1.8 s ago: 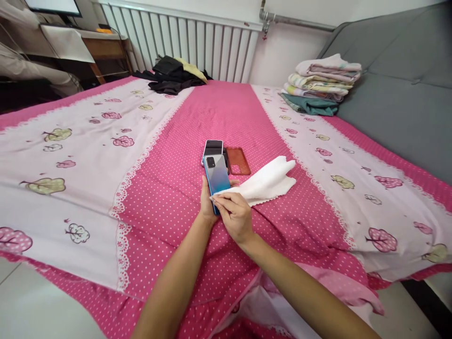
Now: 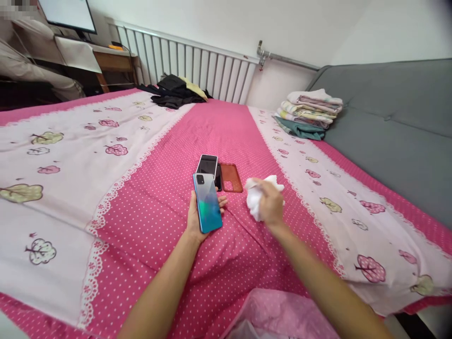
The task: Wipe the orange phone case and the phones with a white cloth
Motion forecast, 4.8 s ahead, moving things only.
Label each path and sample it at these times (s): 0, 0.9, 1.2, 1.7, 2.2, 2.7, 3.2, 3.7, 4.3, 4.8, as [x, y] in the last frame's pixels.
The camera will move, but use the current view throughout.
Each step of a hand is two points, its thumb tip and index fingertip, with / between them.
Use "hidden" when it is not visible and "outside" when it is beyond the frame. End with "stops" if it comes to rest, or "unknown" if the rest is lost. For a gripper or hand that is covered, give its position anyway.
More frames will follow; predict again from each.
blue gradient smartphone: [208, 202] [208, 203] [200, 199] [179, 194] [210, 203] [239, 198] [238, 207] [235, 206] [238, 208] [239, 211]
translucent orange phone case: [230, 177] [231, 181] [241, 204] [234, 202] [235, 219] stops
white cloth: [257, 197] [290, 202] stops
left hand: [195, 191]/[217, 189] [199, 190]/[214, 191] [190, 188]/[205, 185] [165, 184]/[186, 180] [202, 195]/[209, 195] [227, 205]/[228, 196] [223, 204]/[215, 190] unknown
right hand: [266, 190]/[254, 179] [237, 199]/[234, 199] [227, 211]/[225, 207] [237, 219]/[243, 199] [230, 230]/[227, 211] [257, 207]/[255, 207] [257, 211]/[258, 215] [250, 211]/[255, 208] [250, 231]/[254, 210] [250, 233]/[254, 211]

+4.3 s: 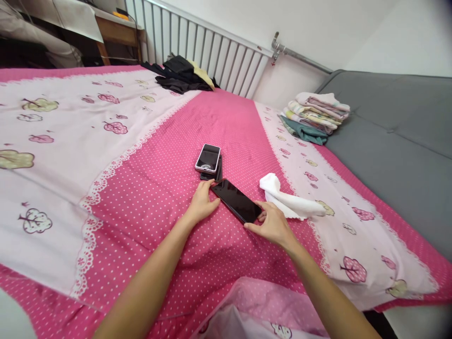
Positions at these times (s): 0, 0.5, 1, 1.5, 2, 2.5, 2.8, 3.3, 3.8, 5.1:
translucent orange phone case: [234, 209] [236, 210] [236, 210] [237, 210] [238, 210] [237, 209] [237, 209] [238, 211] [236, 196] [239, 197]
right hand: [246, 224]/[252, 204] [246, 226]/[252, 205] [245, 227]/[254, 208] [251, 225]/[254, 212] [252, 224]/[254, 211] [250, 225]/[253, 211] [249, 225]/[254, 211] [250, 224]/[254, 208] [254, 209]/[248, 197] [255, 207]/[252, 205]

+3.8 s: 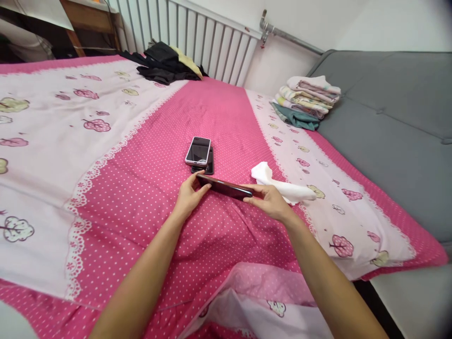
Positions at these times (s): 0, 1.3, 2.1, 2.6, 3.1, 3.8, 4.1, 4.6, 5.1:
blue gradient smartphone: [225, 187] [229, 188] [227, 193] [223, 194] [206, 187] [203, 187] [225, 163] [247, 140] [246, 150]
translucent orange phone case: [225, 188] [229, 189] [228, 194] [225, 195] [207, 187] [203, 187] [225, 164] [247, 141] [246, 151]
white cloth: [280, 186] [280, 186] [280, 186] [280, 186] [280, 186] [280, 186] [280, 183] [303, 145] [275, 141]
left hand: [211, 185]/[207, 171] [209, 185]/[210, 177] [208, 193]/[207, 172] [211, 187]/[205, 172] [200, 174]/[218, 176] [195, 172]/[216, 173] [216, 144]/[238, 152] [238, 124]/[258, 130] [235, 138]/[259, 141]
right hand: [245, 199]/[238, 188] [248, 197]/[245, 195] [253, 210]/[249, 195] [225, 216]/[239, 189] [202, 212]/[223, 185] [299, 185]/[298, 192] [293, 189]/[289, 194] [311, 132]/[309, 136] [262, 148]/[261, 149]

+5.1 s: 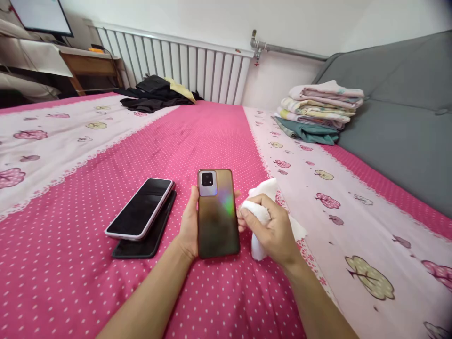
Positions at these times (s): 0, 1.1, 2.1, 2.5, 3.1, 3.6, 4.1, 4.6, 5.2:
blue gradient smartphone: [218, 213] [228, 227] [229, 231] [227, 228] [231, 232] [234, 236] [235, 236] [234, 240] [232, 239]
translucent orange phone case: [218, 215] [228, 229] [229, 233] [228, 231] [232, 234] [234, 238] [235, 239] [234, 242] [232, 241]
white cloth: [263, 215] [254, 218] [254, 222] [246, 222] [246, 210] [258, 231] [258, 233] [255, 231] [250, 234]
left hand: [199, 188]/[240, 195] [217, 197]/[251, 226] [221, 199]/[252, 234] [219, 198]/[252, 219] [225, 203]/[255, 234] [229, 203]/[254, 246] [232, 203]/[256, 241] [230, 204]/[256, 251] [229, 205]/[254, 243]
right hand: [244, 212]/[245, 213] [263, 214]/[241, 201] [263, 216]/[239, 210] [251, 220]/[227, 209] [254, 211]/[239, 193] [263, 210]/[250, 191] [267, 210]/[251, 194] [259, 210]/[244, 195] [252, 225]/[232, 214]

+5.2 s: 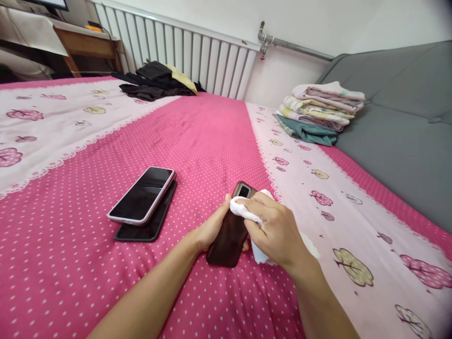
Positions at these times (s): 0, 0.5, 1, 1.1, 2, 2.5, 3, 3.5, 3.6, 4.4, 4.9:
blue gradient smartphone: [230, 227] [233, 220] [232, 224] [232, 222] [230, 220] [227, 220] [230, 222] [233, 224] [232, 224] [226, 209] [223, 205]
translucent orange phone case: [230, 229] [233, 222] [232, 225] [232, 223] [230, 222] [227, 222] [230, 224] [233, 226] [232, 226] [226, 211] [223, 207]
white cloth: [251, 218] [266, 215] [258, 217] [259, 217] [257, 222] [247, 223] [253, 205] [260, 226] [261, 228] [271, 221] [263, 216]
left hand: [229, 195]/[250, 232] [225, 190]/[254, 230] [229, 193]/[251, 232] [228, 192]/[252, 233] [225, 192]/[247, 226] [224, 190]/[254, 201] unknown
right hand: [250, 214]/[232, 204] [273, 197]/[263, 186] [260, 200]/[251, 182] [262, 200]/[252, 184] [253, 212]/[237, 202] [243, 214]/[228, 195] [262, 207]/[247, 185] [264, 202]/[253, 185] [264, 203]/[252, 188] [273, 186]/[257, 194] [277, 180]/[265, 172]

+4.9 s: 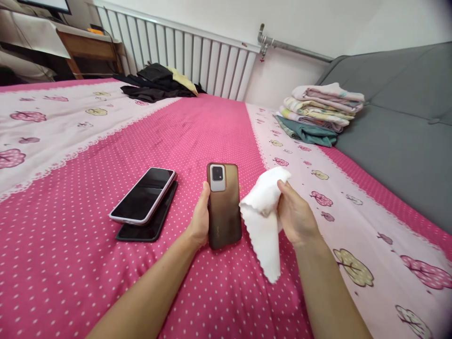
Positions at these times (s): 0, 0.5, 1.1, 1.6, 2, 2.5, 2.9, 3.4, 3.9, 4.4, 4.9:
blue gradient smartphone: [224, 205] [219, 202] [223, 205] [231, 215] [229, 217] [231, 228] [234, 232] stops
translucent orange phone case: [224, 207] [219, 204] [223, 206] [231, 217] [229, 219] [231, 230] [234, 234] stops
white cloth: [263, 217] [260, 218] [262, 216] [262, 219] [255, 205] [261, 229] [263, 235] [264, 238] [263, 213] [264, 236] [263, 238]
left hand: [206, 182]/[239, 193] [200, 180]/[230, 183] [205, 181]/[242, 195] [217, 189]/[254, 206] [220, 191]/[253, 212] [226, 194]/[259, 236] [231, 197]/[259, 244] [233, 199]/[259, 248] [232, 198]/[260, 242] [234, 199]/[257, 248] [232, 198]/[254, 244]
right hand: [277, 180]/[265, 172] [275, 200]/[274, 198] [283, 190]/[280, 192] [272, 190]/[270, 184] [240, 203]/[242, 187] [253, 197]/[245, 194] [257, 194]/[252, 192] [257, 195]/[251, 195] [251, 200]/[245, 200] [259, 193]/[252, 192] [250, 204]/[244, 206]

